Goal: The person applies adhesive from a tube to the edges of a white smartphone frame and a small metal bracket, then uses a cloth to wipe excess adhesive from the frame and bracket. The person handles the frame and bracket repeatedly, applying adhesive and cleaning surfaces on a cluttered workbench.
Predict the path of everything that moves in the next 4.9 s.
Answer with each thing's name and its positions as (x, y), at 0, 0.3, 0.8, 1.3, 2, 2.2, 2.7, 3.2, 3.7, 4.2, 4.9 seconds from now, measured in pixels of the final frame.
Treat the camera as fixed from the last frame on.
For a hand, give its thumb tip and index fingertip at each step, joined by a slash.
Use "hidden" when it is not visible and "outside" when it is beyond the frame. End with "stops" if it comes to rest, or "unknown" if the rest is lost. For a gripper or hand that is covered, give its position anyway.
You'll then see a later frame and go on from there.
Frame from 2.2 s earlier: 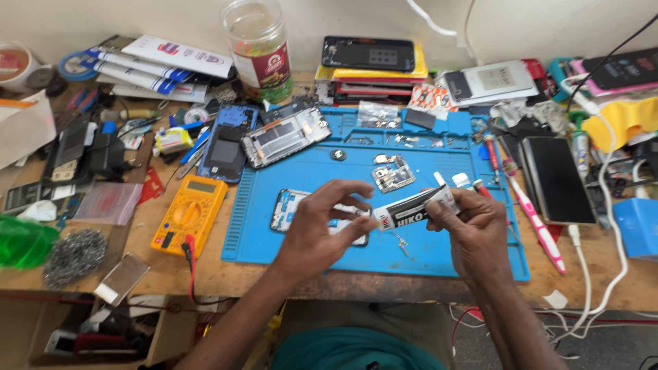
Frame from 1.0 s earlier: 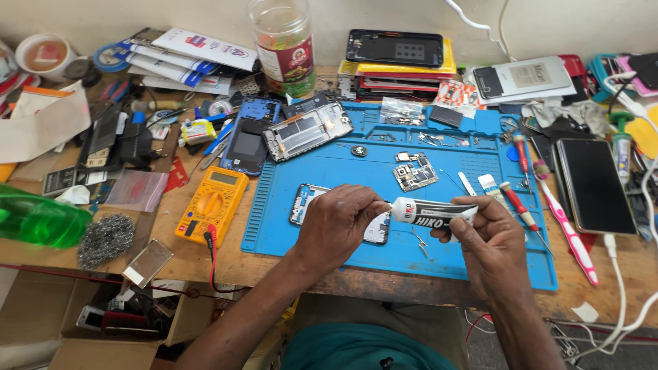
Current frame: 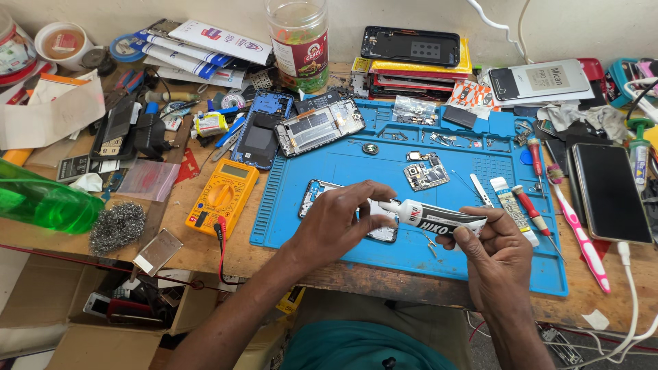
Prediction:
black and white HIKO adhesive tube: (437, 220) (439, 220) (439, 224) (442, 227) (461, 227) (452, 221) (460, 221) (478, 220) (477, 222) stops
small white tube cap: (389, 207) (389, 206) (390, 209) (391, 213) (347, 183) (338, 178) (320, 170) (304, 163) stops
left hand: (391, 221)/(390, 203) (378, 201)/(380, 210) (388, 205)/(389, 206) (397, 225)/(400, 206) (346, 182)/(355, 178) (335, 177)/(347, 177) (341, 205)/(338, 175) (363, 229)/(368, 198) (422, 219)/(423, 214) (422, 221)/(420, 218) (402, 210)/(399, 218)
right hand: (459, 229)/(462, 211) (461, 233)/(466, 214) (461, 236)/(466, 215) (464, 237)/(468, 217) (487, 235)/(482, 222) (484, 228)/(479, 215) (490, 226)/(480, 209) (511, 217)/(498, 206) (506, 219)/(493, 208) stops

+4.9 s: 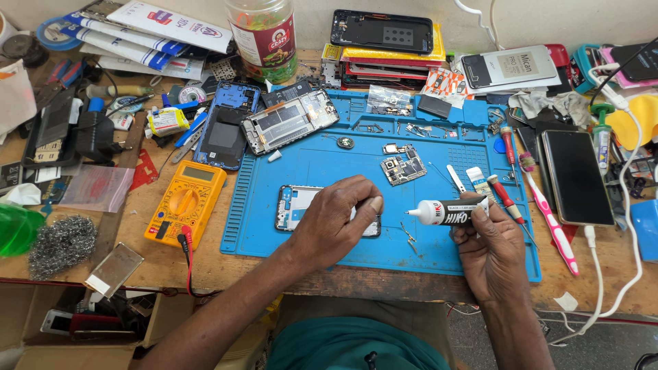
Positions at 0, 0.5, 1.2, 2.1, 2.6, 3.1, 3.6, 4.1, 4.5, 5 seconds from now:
black and white HIKO adhesive tube: (450, 213) (443, 194) (413, 194) stops
left hand: (380, 205)/(376, 213) (349, 244)/(348, 194) (314, 196)/(314, 178) (320, 201)/(321, 179) (345, 253)/(335, 192) stops
right hand: (481, 209)/(468, 198) (459, 196)/(464, 179) (423, 197)/(430, 177) (418, 198)/(425, 178) stops

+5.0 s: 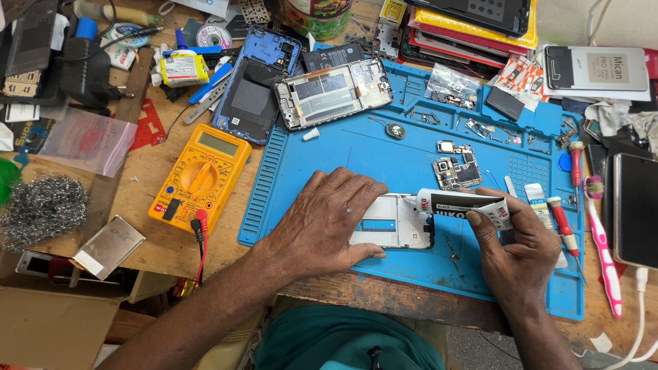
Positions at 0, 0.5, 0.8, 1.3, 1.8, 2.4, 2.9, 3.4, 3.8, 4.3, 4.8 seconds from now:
black and white HIKO adhesive tube: (461, 206) (462, 205) (465, 205) (466, 205) (470, 205) (472, 206) (474, 207) (476, 207) (469, 205) (466, 205) (460, 205)
right hand: (470, 214)/(483, 193) (473, 213)/(486, 191) (476, 212)/(489, 191) (479, 212)/(492, 192) (482, 211)/(495, 191) (482, 212)/(496, 192) (484, 214)/(498, 193) (484, 214)/(500, 195) (481, 212)/(496, 192) (475, 213)/(490, 192) (470, 211)/(483, 190)

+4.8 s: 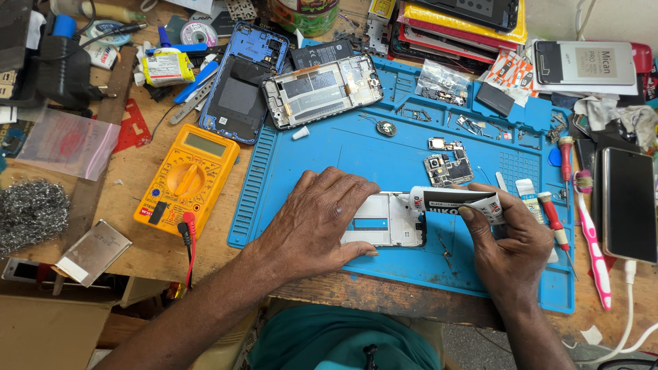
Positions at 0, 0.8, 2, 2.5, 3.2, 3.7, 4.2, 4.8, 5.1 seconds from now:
black and white HIKO adhesive tube: (453, 202) (458, 200) (543, 192) (554, 228) (550, 235) (551, 233) (603, 260) (606, 264) (630, 277)
small white tube cap: (300, 133) (300, 133) (300, 133) (300, 133) (307, 130) (367, 165) (362, 158) (312, 157) (312, 157)
left hand: (370, 258)/(373, 194) (371, 256)/(371, 191) (375, 257)/(375, 186) (242, 137)/(244, 118) (312, 142)/(308, 130) (385, 185)/(386, 175) (366, 160)/(371, 145) (470, 118)/(469, 107) (649, 119)/outside
right hand: (463, 209)/(477, 187) (469, 206)/(485, 185) (554, 201)/(570, 183) (569, 223)/(558, 201) (583, 248)/(563, 233) (557, 245)/(551, 230) (577, 244)/(581, 235) (604, 272)/(605, 263) (625, 286)/(625, 275)

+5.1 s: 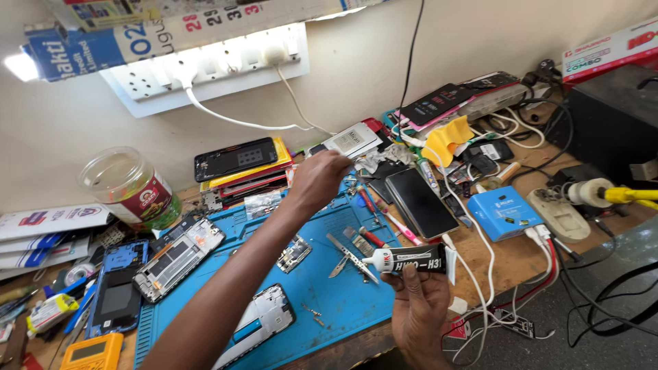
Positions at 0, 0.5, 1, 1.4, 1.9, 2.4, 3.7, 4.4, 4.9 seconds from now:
black and white HIKO adhesive tube: (411, 260) (423, 240) (374, 258) (330, 309) (323, 313) (325, 311) (284, 303) stops
small white tube cap: (191, 320) (191, 320) (191, 320) (191, 320) (191, 320) (191, 320) (255, 311) (251, 317) (248, 319)
crumpled grey-white cloth: (370, 160) (365, 198) (332, 249) (297, 291) (271, 310) (258, 334) (59, 350) stops
left hand: (348, 169)/(352, 164) (355, 191)/(354, 192) (327, 264)/(333, 257) (289, 301)/(285, 300) (270, 334)/(273, 324) (242, 325)/(258, 325) (241, 323)/(246, 305) (244, 328)/(249, 311) (246, 327)/(250, 311)
right hand: (413, 269)/(409, 261) (427, 245)/(417, 237) (382, 259)/(380, 253) (342, 305)/(365, 273) (330, 306)/(327, 289) (338, 299)/(330, 285) (303, 295)/(291, 284) (303, 300)/(294, 285) (303, 301)/(295, 285)

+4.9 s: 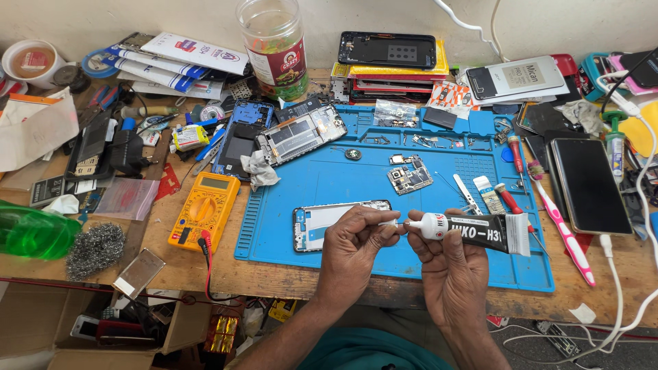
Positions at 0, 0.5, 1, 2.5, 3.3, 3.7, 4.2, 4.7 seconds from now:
black and white HIKO adhesive tube: (471, 229) (471, 229) (473, 231) (230, 163) (225, 158) stops
small white tube cap: (392, 223) (391, 223) (392, 225) (188, 185) (186, 165) stops
small thin metal bracket: (413, 253) (413, 253) (413, 253) (413, 253) (400, 247) (394, 244) (392, 251) (389, 249)
left hand: (393, 230)/(399, 217) (393, 230)/(399, 218) (394, 231)/(402, 219) (223, 185)/(207, 160) (346, 233)/(352, 219) (377, 240)/(391, 234) (384, 238)/(389, 241) (385, 241)/(389, 240)
right hand: (457, 233)/(445, 213) (456, 232)/(444, 214) (456, 235)/(447, 216) (432, 249)/(426, 238) (422, 250)/(426, 238) (400, 244)/(396, 250) stops

